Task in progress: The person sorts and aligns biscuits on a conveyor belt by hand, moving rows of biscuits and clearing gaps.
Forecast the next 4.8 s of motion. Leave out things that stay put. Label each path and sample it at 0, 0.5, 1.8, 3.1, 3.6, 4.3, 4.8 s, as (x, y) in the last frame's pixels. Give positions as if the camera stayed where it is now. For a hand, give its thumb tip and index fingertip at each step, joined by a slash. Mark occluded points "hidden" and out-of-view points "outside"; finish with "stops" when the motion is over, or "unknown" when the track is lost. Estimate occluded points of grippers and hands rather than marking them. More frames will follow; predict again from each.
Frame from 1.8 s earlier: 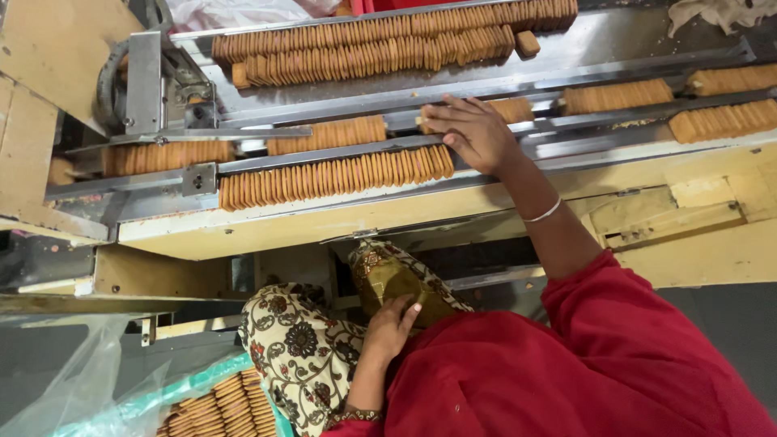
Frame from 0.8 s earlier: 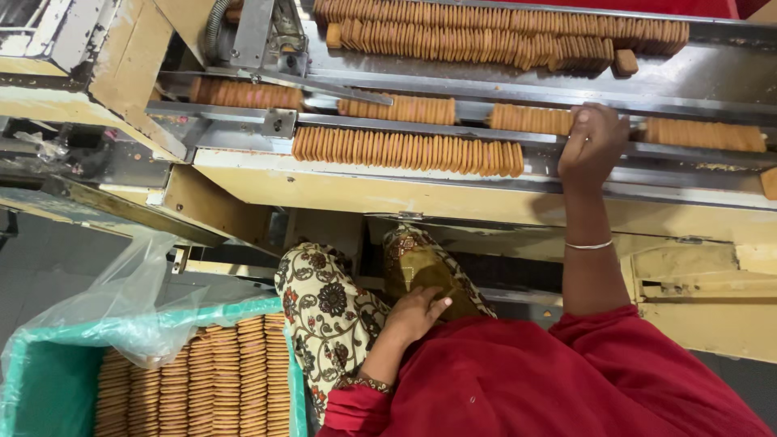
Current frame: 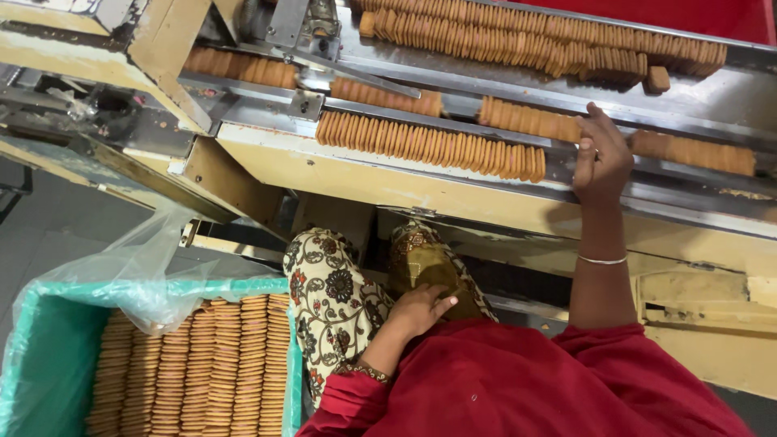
right hand: (587, 135)/(580, 119) (615, 128)/(606, 140) (601, 122)/(593, 118) (593, 134)/(582, 119) stops

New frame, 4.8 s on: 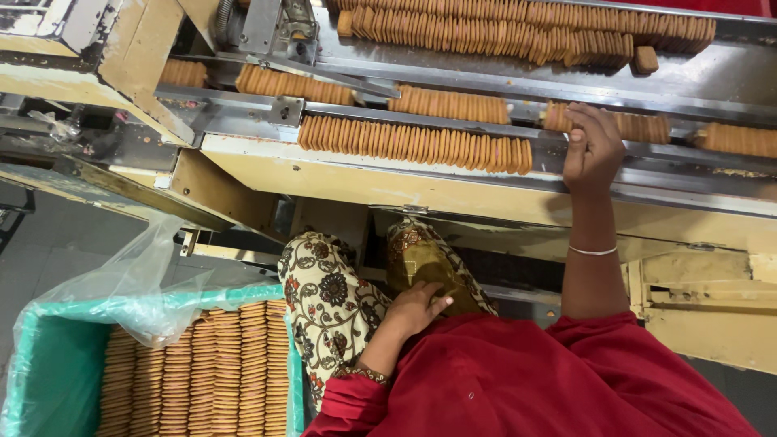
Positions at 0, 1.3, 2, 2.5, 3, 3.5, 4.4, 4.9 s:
right hand: (577, 125)/(568, 112) (577, 127)/(567, 115) (577, 126)/(567, 114) (583, 126)/(574, 113) (577, 124)/(572, 112) (577, 123)/(571, 111) (582, 124)/(571, 113) (499, 92)/(498, 76)

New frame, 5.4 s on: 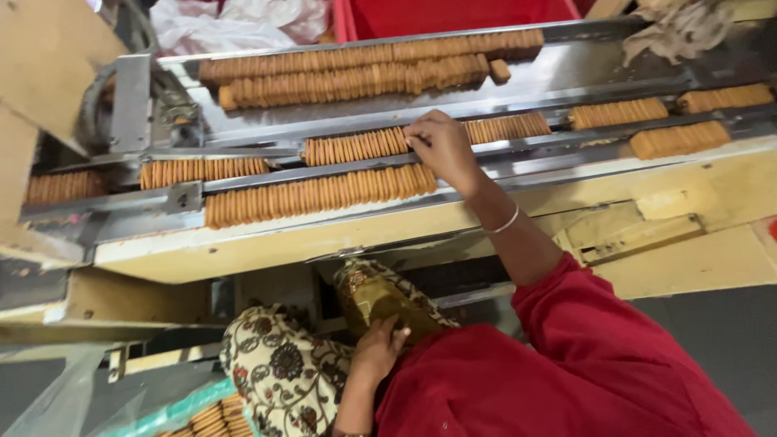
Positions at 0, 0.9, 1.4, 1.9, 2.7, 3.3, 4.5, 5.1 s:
left hand: (406, 328)/(394, 314) (404, 329)/(392, 315) (406, 329)/(392, 314) (407, 329)/(395, 330) stops
right hand: (409, 139)/(407, 132) (450, 149)/(437, 144) (462, 139)/(453, 132) (464, 139)/(454, 133) (467, 138)/(457, 134) (468, 137)/(456, 133) (372, 156)/(353, 141) (440, 135)/(419, 142)

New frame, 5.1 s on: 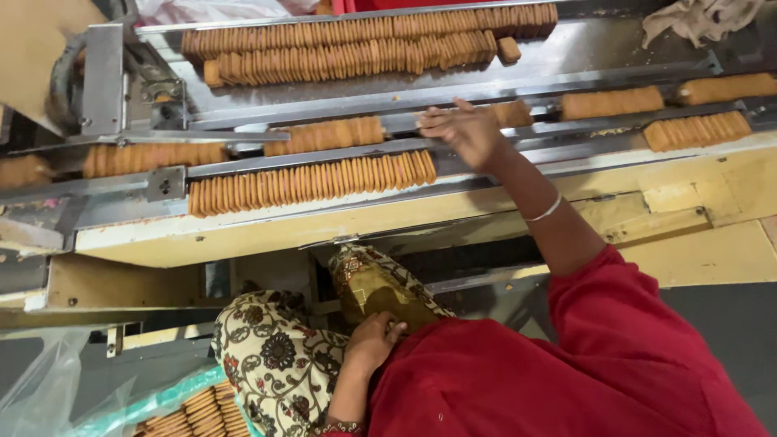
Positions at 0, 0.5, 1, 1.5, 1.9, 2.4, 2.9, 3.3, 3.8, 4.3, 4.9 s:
right hand: (450, 120)/(427, 127) (450, 117)/(440, 123) (470, 115)/(453, 116) (469, 115)/(452, 117) (469, 115)/(453, 118) (470, 114)/(453, 119) (470, 114)/(452, 120) (472, 113)/(455, 119) (471, 115)/(454, 118) (469, 114)/(453, 118) (389, 112)/(387, 97)

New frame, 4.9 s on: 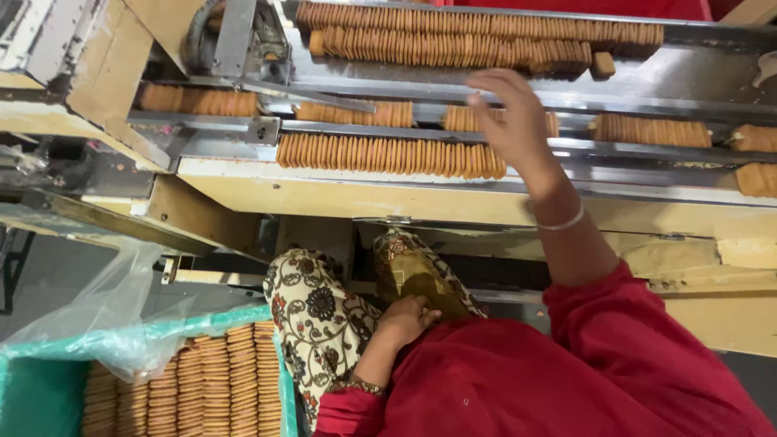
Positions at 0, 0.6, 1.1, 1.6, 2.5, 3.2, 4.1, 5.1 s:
small bunch of a few biscuits: (500, 163) (500, 163) (500, 163) (505, 162) (651, 122) hidden hidden hidden
left hand: (439, 312)/(426, 309) (438, 311)/(428, 304) (441, 311)/(432, 301) (439, 312)/(431, 304) (426, 315)/(422, 309) (421, 313)/(417, 308) (421, 308)/(414, 306) (431, 303)/(421, 293)
right hand: (469, 101)/(469, 88) (391, 123)/(386, 127) (492, 108)/(472, 109) (505, 181)/(513, 148) (647, 128)/(647, 109) (731, 152)/(747, 135) outside/(776, 104) (519, 98)/(513, 78)

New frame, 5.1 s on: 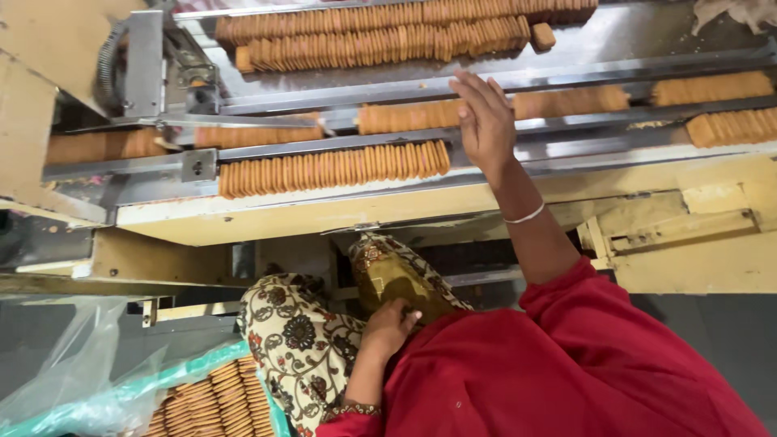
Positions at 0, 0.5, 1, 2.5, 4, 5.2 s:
short stack of biscuits: (429, 159) (429, 159) (429, 159) (429, 159) (411, 161) (566, 43)
right hand: (463, 102)/(455, 81) (447, 122)/(440, 121) (479, 108)/(469, 109) (476, 105)/(465, 107) (394, 184)/(398, 149) (552, 63)/(563, 30)

